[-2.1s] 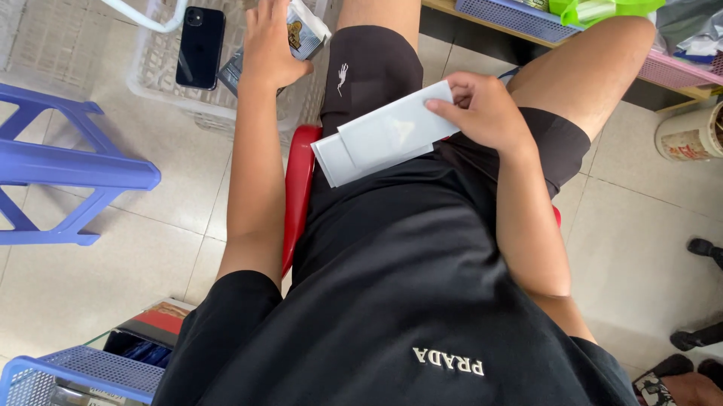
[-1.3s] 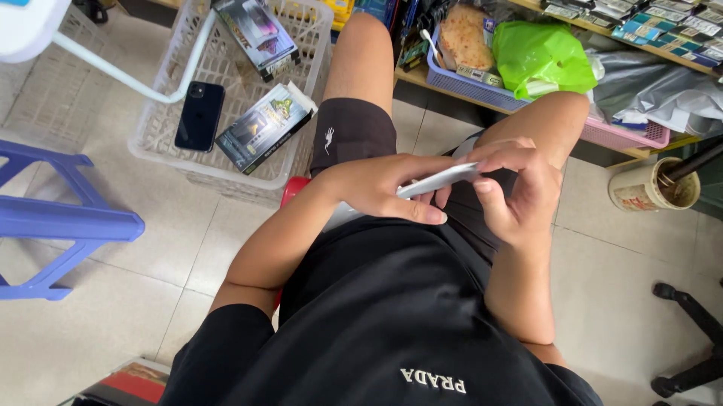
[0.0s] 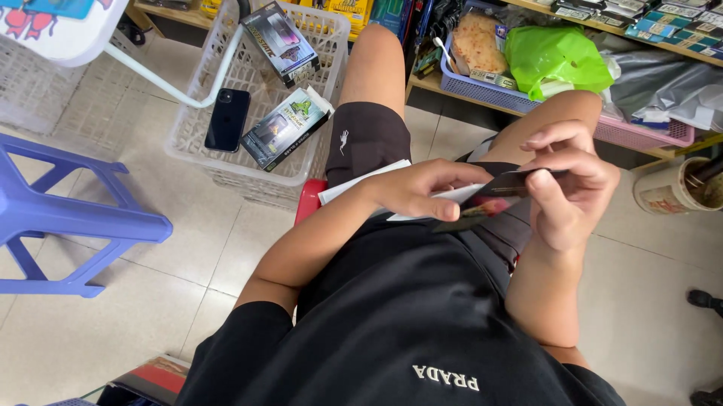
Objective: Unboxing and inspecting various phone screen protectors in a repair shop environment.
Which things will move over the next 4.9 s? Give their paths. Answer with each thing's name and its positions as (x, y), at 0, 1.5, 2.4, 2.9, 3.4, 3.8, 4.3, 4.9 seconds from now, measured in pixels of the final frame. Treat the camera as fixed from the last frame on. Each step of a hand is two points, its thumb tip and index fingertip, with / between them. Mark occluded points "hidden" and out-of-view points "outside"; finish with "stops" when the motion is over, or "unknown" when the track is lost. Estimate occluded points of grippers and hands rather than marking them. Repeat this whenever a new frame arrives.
white translucent protector sleeve: (452, 197) (400, 212) (408, 228) (474, 164) (458, 153) (438, 143) (438, 157) (426, 151)
black screen protector with gold gorilla print: (495, 198) (432, 140) (450, 170) (508, 175) (609, 157) (577, 143) (545, 134) hidden
left hand: (457, 208)/(496, 186) (397, 98)/(462, 123) (428, 124)/(473, 152) (480, 171)/(488, 172) (450, 163)/(451, 152) (442, 143)/(436, 135) (445, 150)/(448, 141) (440, 142)/(443, 134)
right hand: (534, 177)/(532, 168) (423, 253)/(393, 192) (498, 156)/(456, 114) (545, 160)/(557, 150) (711, 188)/(710, 166) (641, 156)/(668, 152) (585, 141)/(644, 130) (465, 164)/(476, 146)

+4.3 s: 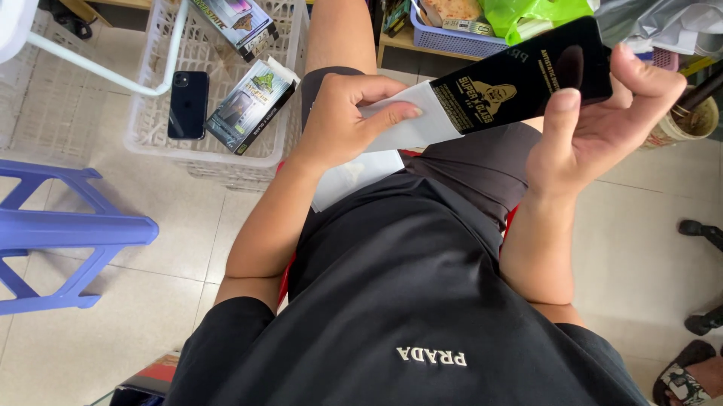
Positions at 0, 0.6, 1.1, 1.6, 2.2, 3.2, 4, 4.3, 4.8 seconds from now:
opened Super Glass screen protector box: (252, 105) (252, 105) (231, 127) (290, 55) (355, 91) (325, 70) (280, 99) (253, 120) (253, 120)
white translucent protector sleeve: (407, 122) (392, 117) (366, 149) (376, 159) (490, 112) hidden hidden hidden hidden
white translucent protector sleeve: (357, 177) (357, 177) (357, 177) (357, 177) (357, 177) (354, 167) (401, 136) (415, 150) (452, 148)
left hand: (412, 113)/(415, 103) (405, 106)/(408, 96) (304, 95)/(288, 78) (315, 84)/(270, 25) (390, 119)/(369, 38) (338, 102)/(316, 38) (302, 127)/(274, 67) (379, 112)/(418, 98) (428, 194)/(466, 155)
right hand: (556, 83)/(619, 62) (435, 126)/(443, 105) (402, 141)/(407, 131) (390, 177)/(394, 158) (508, 149)/(545, 116) (375, 166)/(383, 128) (420, 128)/(427, 100) (454, 139)/(496, 113) (532, 152)/(532, 129)

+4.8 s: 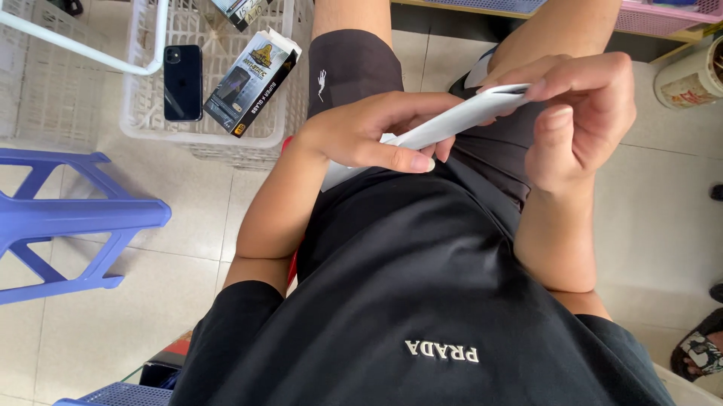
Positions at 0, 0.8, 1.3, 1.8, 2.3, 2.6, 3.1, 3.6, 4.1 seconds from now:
white translucent protector sleeve: (452, 120) (415, 134) (471, 109) (459, 136) (393, 26) (379, 29) (390, 33) (475, 86) (436, 106)
black screen protector with gold gorilla print: hidden (527, 95) (477, 140) (477, 149) (439, 63) (422, 66) (432, 83) (489, 124) (503, 121)
left hand: (428, 170)/(471, 124) (410, 155)/(443, 134) (439, 139)/(478, 120) (450, 180)/(483, 155) (392, 59)/(460, 70) (376, 64)/(438, 59) (384, 74)/(430, 79) (455, 119)/(496, 148) (442, 126)/(446, 114)
right hand: (547, 118)/(548, 90) (615, 80)/(611, 70) (563, 62)/(548, 79) (552, 67)/(533, 69) (446, 195)/(431, 121) (409, 213)/(386, 155) (466, 171)/(406, 105) (521, 98)/(555, 10) (542, 111)/(565, 86)

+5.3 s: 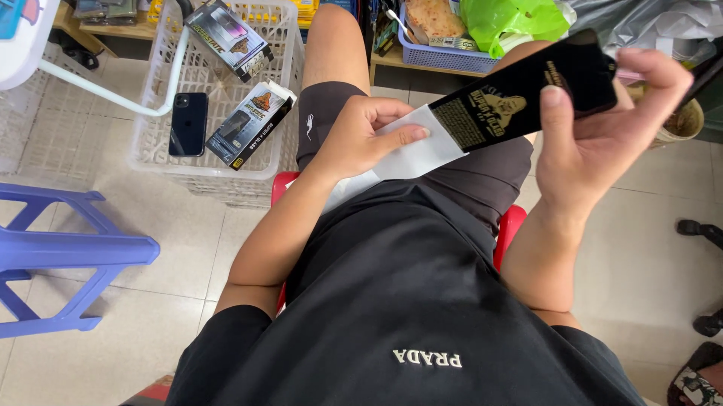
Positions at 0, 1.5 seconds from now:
opened Super Glass screen protector box: (251, 125) (270, 100)
left hand: (421, 134)/(426, 126) (300, 114)/(267, 67)
right hand: (555, 90)/(625, 68) (447, 142)/(458, 127)

